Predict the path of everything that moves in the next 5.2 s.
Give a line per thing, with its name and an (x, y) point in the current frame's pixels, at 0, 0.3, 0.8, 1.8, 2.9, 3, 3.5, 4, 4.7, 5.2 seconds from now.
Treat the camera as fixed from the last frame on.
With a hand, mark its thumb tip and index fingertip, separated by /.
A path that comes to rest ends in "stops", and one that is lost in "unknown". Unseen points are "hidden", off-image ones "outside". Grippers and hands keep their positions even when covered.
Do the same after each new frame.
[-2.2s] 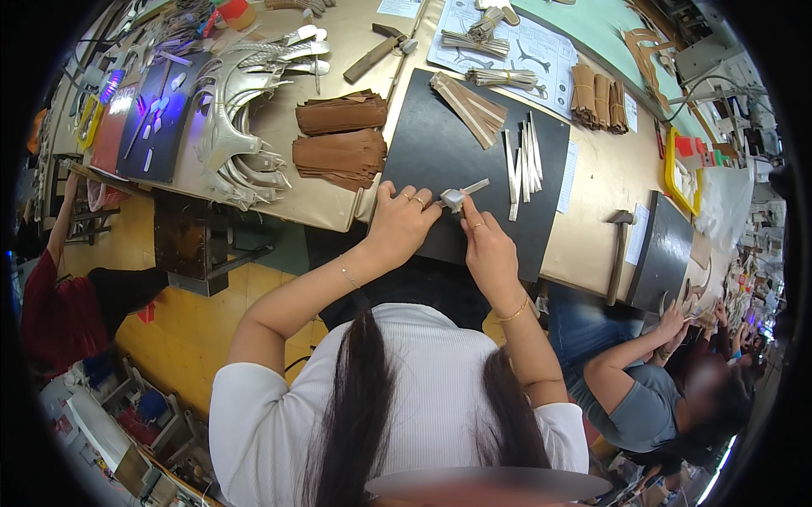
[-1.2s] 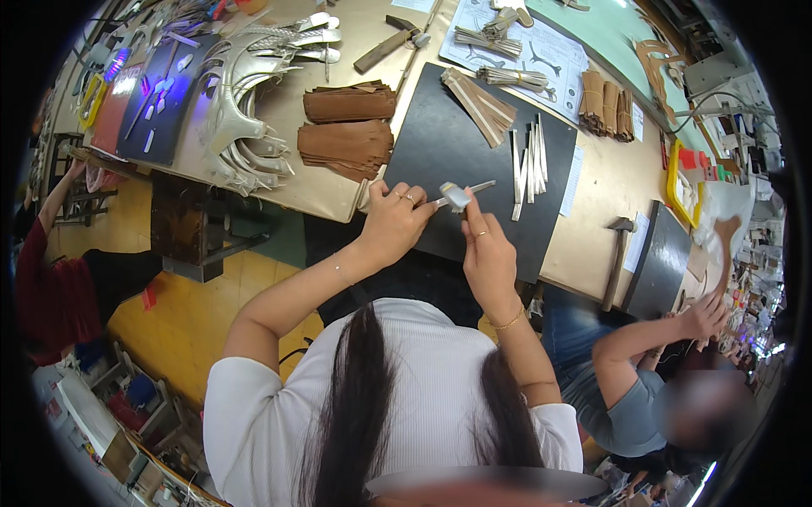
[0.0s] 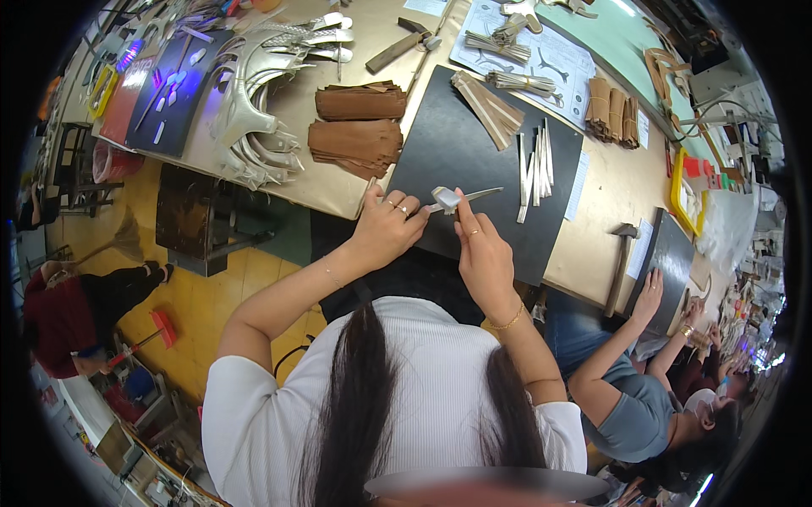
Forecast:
hammer with taped silver head: (448, 202) (442, 203) (523, 202) (572, 236) (572, 246) (573, 244) (569, 238) (555, 237) (501, 204) (502, 196)
narrow folded silver strip: (459, 198) (461, 197) (478, 198) (535, 182) (562, 175) (573, 156) (523, 161) (532, 135) hidden hidden
left hand: (421, 223)/(425, 212) (415, 226)/(419, 214) (451, 199)/(461, 190) (535, 172)/(534, 147) (578, 177)/(581, 172) (591, 154)/(594, 147) (527, 161)/(517, 132) (538, 150)/(538, 134) (478, 128)/(484, 119) (481, 116)/(463, 110)
right hand: (456, 227)/(455, 192) (450, 229)/(449, 193) (522, 222)/(529, 197) (567, 253)/(575, 233) (568, 263)/(578, 245) (569, 262)/(579, 244) (565, 256)/(574, 238) (550, 254)/(560, 236) (496, 226)/(509, 204) (494, 218)/(508, 196)

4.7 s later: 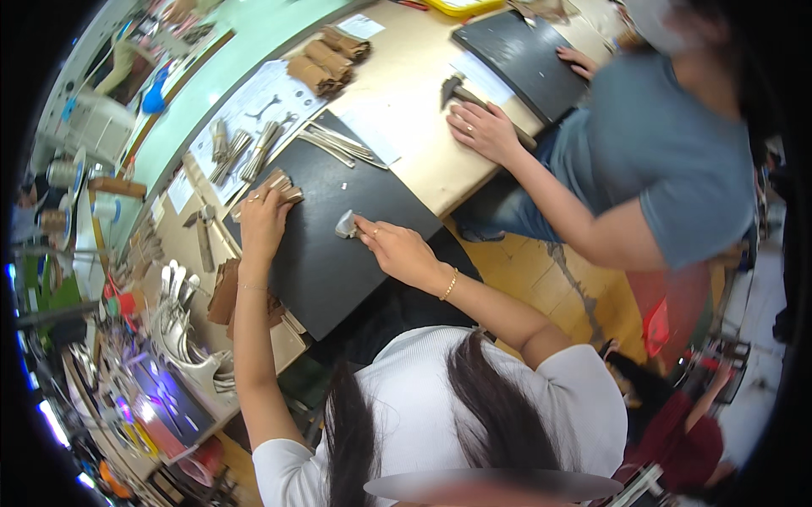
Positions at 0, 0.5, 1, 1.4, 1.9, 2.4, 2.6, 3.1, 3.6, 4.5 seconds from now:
hammer with taped silver head: (349, 226) (342, 221) (344, 222) (355, 218) (366, 201) (376, 185) (376, 186) (376, 187) (378, 185) (372, 191)
tan and silver strip with pale stripe: (272, 203) (272, 199) (268, 239) (336, 254) (339, 253) (342, 252) (342, 252) (342, 252) (342, 252) (345, 243)
left hand: (288, 205)/(282, 199) (278, 200)/(270, 211) (274, 222)/(274, 230) (334, 249)/(335, 240) (295, 275)/(312, 253) outside outside outside outside (352, 242)/(338, 228)
right hand: (365, 240)/(353, 217) (359, 237)/(348, 214) (359, 236)/(347, 211) (371, 228)/(362, 208) (381, 210)/(373, 189) (388, 200)/(383, 182) (387, 198)/(382, 180) (387, 201)/(383, 183) (391, 200)/(386, 184) (386, 204)/(378, 186)

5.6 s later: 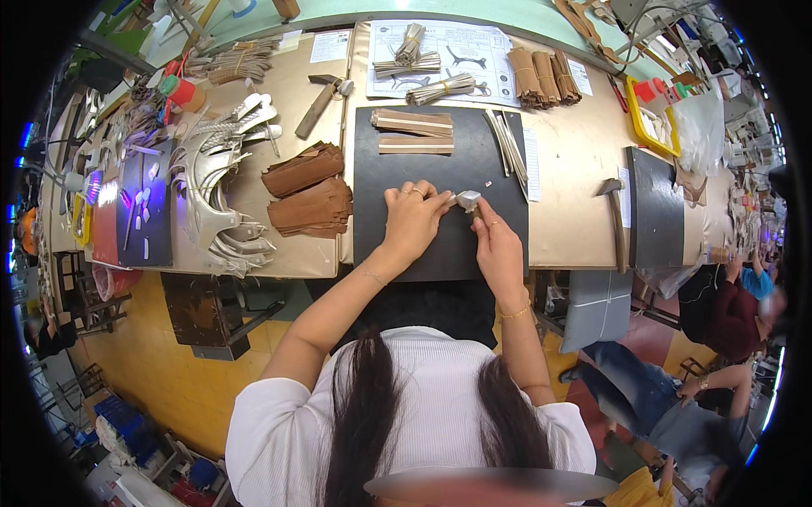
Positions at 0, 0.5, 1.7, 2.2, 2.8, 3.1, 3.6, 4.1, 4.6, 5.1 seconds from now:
hammer with taped silver head: (469, 203) (470, 202) (466, 188) (461, 191) (452, 199) (440, 204) (442, 205) (441, 205) (429, 207) (407, 227)
tan and silver strip with pale stripe: (428, 199) (429, 200) (434, 205) (429, 208) (425, 214) (418, 217) (419, 219) (414, 222) (416, 222) (421, 222)
left hand: (445, 208)/(449, 194) (443, 208)/(451, 201) (437, 211)/(441, 205) (431, 213)/(434, 209) (422, 216)/(428, 211) (418, 221)/(425, 215) (410, 227)/(417, 220) (403, 234)/(409, 226) (400, 238)/(404, 230) (396, 242)/(395, 237)
right hand: (478, 219)/(479, 195) (477, 219)/(479, 193) (471, 210)/(472, 181) (466, 214)/(467, 184) (461, 217)/(460, 188) (453, 223)/(452, 191) (451, 225)/(450, 193) (450, 227)/(447, 195) (440, 232)/(435, 200) (424, 246)/(417, 214)

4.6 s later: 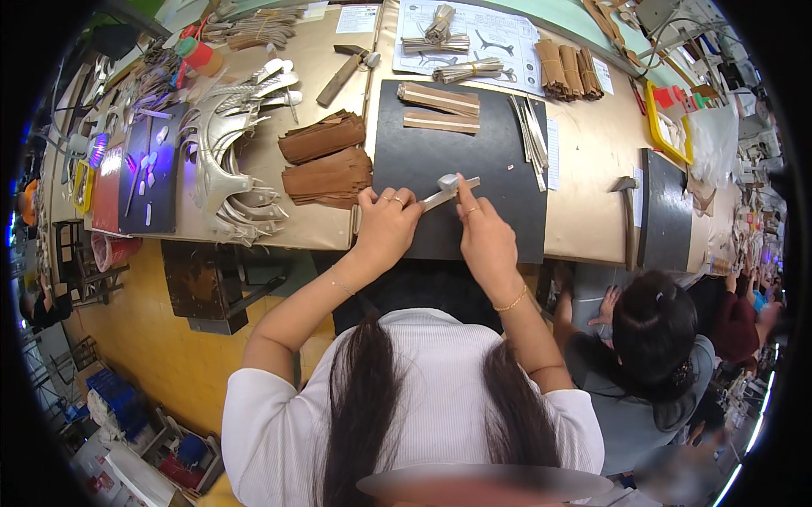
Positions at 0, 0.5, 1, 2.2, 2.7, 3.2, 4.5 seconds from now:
hammer with taped silver head: (450, 185) (427, 203) (426, 201) (504, 202) (486, 187) (494, 180) (488, 169)
tan and silver strip with pale stripe: (433, 200) (438, 200) (439, 199) (440, 187) (448, 178) (451, 176) (462, 181)
left hand: (417, 214)/(421, 207) (412, 219)/(412, 213) (410, 221)/(406, 218) (444, 186)/(434, 176) (464, 182)/(470, 172) (465, 184)/(473, 176) (456, 190)/(463, 181)
right hand: (459, 211)/(457, 178) (442, 224)/(438, 190) (439, 224)/(433, 189) (506, 224)/(513, 195) (493, 208)/(497, 179) (499, 200)/(503, 173) (492, 192)/(497, 162)

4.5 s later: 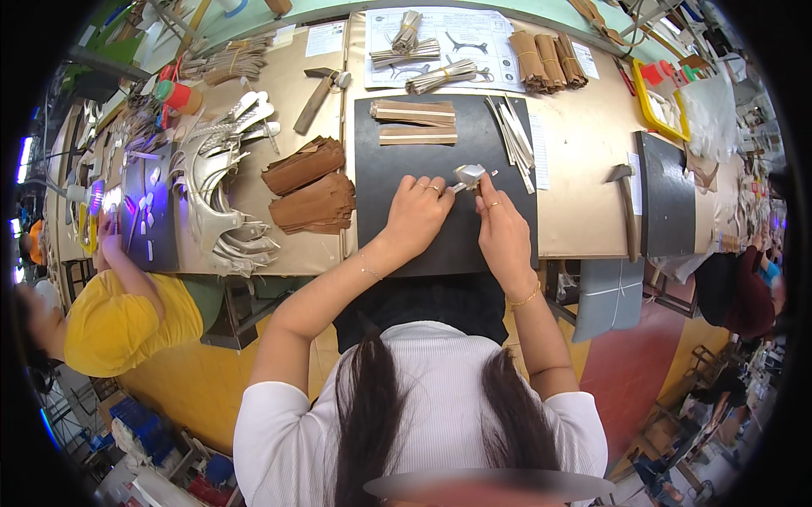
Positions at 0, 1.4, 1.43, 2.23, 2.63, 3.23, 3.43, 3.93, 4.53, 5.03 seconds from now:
hammer with taped silver head: (471, 177) (457, 186) (458, 186) (450, 188) (442, 191) (432, 205) (437, 198) (426, 210) (426, 217) (419, 216)
tan and silver strip with pale stripe: (448, 191) (435, 205) stops
left hand: (442, 202)/(449, 191) (432, 212)/(436, 206) (432, 212)/(435, 206) (421, 217)/(427, 210) (417, 220)/(424, 212) (412, 225)/(417, 216) (410, 228)/(414, 219) (411, 229)/(412, 223) (405, 231)/(404, 227) (402, 238)/(402, 229)
right hand: (478, 201)/(479, 170) (470, 211)/(467, 180) (468, 212)/(465, 180) (462, 212)/(460, 180) (454, 215)/(451, 182) (447, 226)/(440, 193) (449, 223)/(443, 188) (440, 232)/(432, 198) (439, 236)/(431, 203) (434, 236)/(425, 204)

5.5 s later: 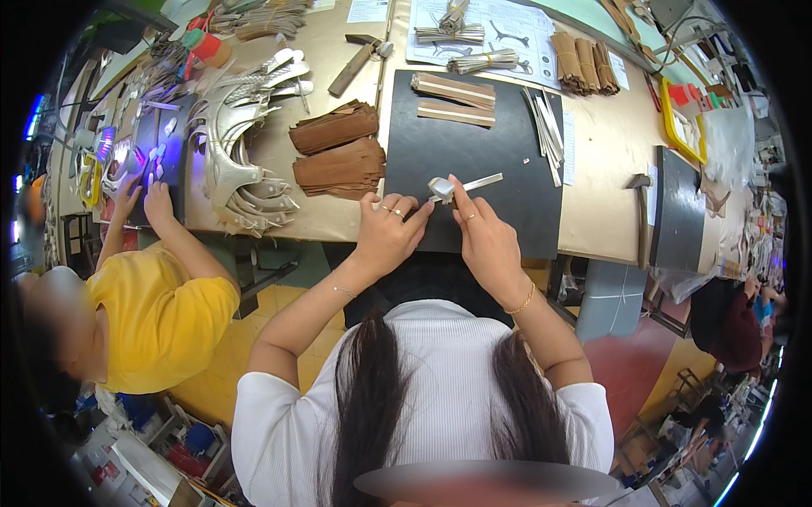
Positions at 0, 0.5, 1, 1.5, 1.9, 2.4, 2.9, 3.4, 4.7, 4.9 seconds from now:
hammer with taped silver head: (443, 190) (437, 196) (453, 185) (499, 217) (504, 211) (503, 220) (503, 219) (509, 210) (526, 220) (526, 216)
tan and silver strip with pale stripe: (463, 188) (464, 189) (462, 189) (512, 157) (524, 142) (536, 141) stops
tan strip with pale stripe: (455, 113) (455, 113) (455, 113) (455, 113) (455, 113) (455, 113) hidden hidden (454, 133) (456, 152)
left hand: (422, 222)/(428, 207) (423, 226)/(431, 207) (437, 211)/(439, 195) (485, 173)/(500, 156) (500, 169)/(515, 148) (513, 162)/(530, 146) (481, 113)/(491, 89) (460, 115)/(455, 82) (467, 145)/(462, 133) (468, 156)/(461, 146)
right hand: (457, 216)/(451, 179) (453, 220)/(445, 185) (465, 210)/(465, 172) (505, 235)/(509, 210) (509, 229)/(508, 210) (506, 234)/(503, 224) (504, 233)/(503, 220) (512, 226)/(508, 214) (527, 230)/(516, 226) (528, 227)/(517, 220)

